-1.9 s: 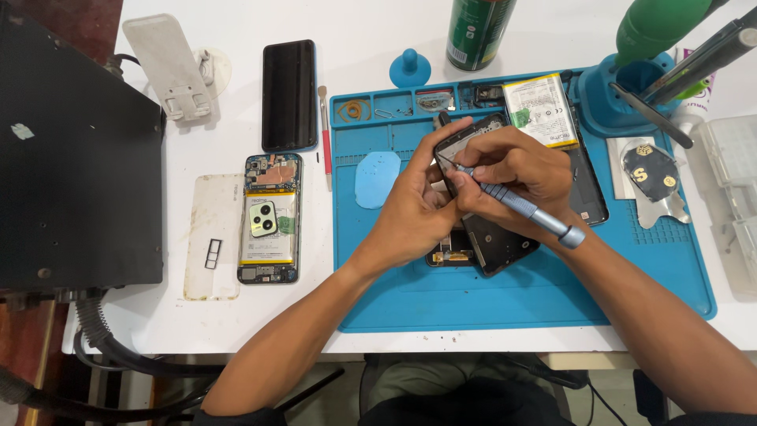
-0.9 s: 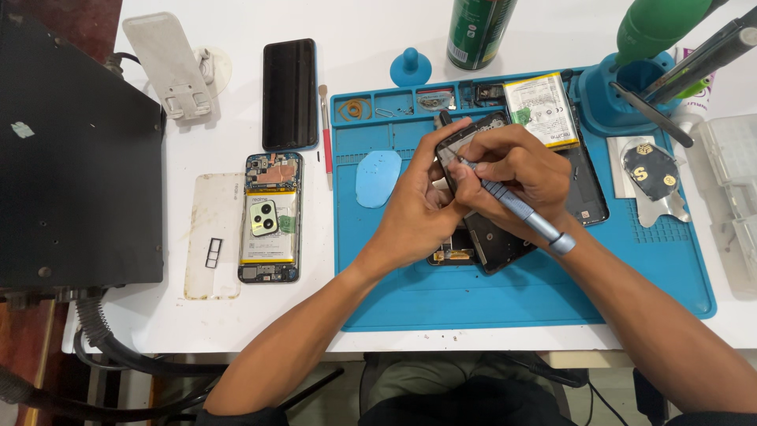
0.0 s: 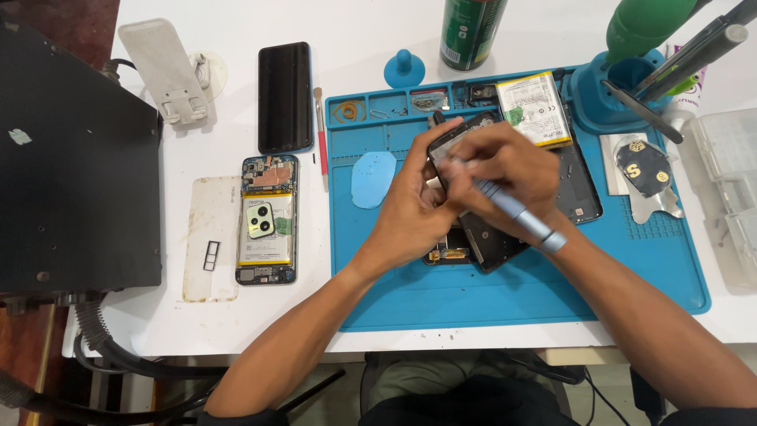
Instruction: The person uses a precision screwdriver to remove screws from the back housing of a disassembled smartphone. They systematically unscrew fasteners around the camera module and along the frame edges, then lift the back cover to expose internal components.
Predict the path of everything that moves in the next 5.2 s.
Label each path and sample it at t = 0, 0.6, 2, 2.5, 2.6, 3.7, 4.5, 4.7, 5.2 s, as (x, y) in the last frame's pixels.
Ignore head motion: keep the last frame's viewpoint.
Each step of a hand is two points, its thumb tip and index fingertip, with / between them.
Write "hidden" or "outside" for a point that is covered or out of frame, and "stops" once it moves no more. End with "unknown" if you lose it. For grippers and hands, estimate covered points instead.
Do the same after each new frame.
blue-grey precision screwdriver: (506, 204) (518, 198) (562, 110) (585, 90) (587, 91) (526, 194) (516, 183) (523, 172) (528, 182)
right hand: (454, 160)/(482, 168) (454, 165)/(486, 166) (491, 87)/(508, 116) (511, 73)/(528, 101) (513, 73)/(529, 101) (455, 167)/(490, 165) (455, 174)/(479, 172) (461, 169)/(481, 167) (463, 149)/(489, 154)

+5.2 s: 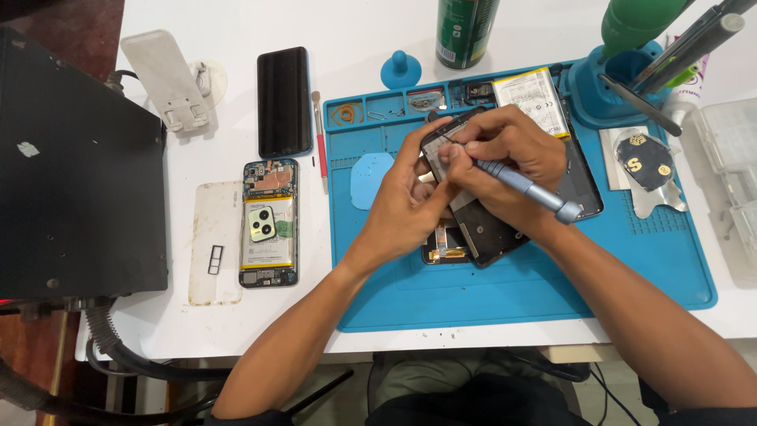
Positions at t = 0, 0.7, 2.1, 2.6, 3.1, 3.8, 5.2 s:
blue-grey precision screwdriver: (515, 180) (534, 166) (534, 179) (518, 186) (520, 184) (492, 196) (488, 190)
black phone frame with grey metal plate: (475, 193) (472, 192) (466, 185) (456, 191) (455, 192) (449, 194) (450, 198)
left hand: (458, 180)/(447, 118) (459, 178)/(445, 118) (454, 172)/(433, 123) (449, 163)/(442, 128) (415, 147)/(436, 117) (409, 151)/(440, 130) (412, 169)/(441, 134)
right hand: (450, 149)/(475, 153) (474, 126)/(499, 140) (479, 138)/(509, 132) (467, 147)/(492, 133) (462, 158)/(487, 145) (438, 170)/(473, 162) (437, 158)/(466, 162)

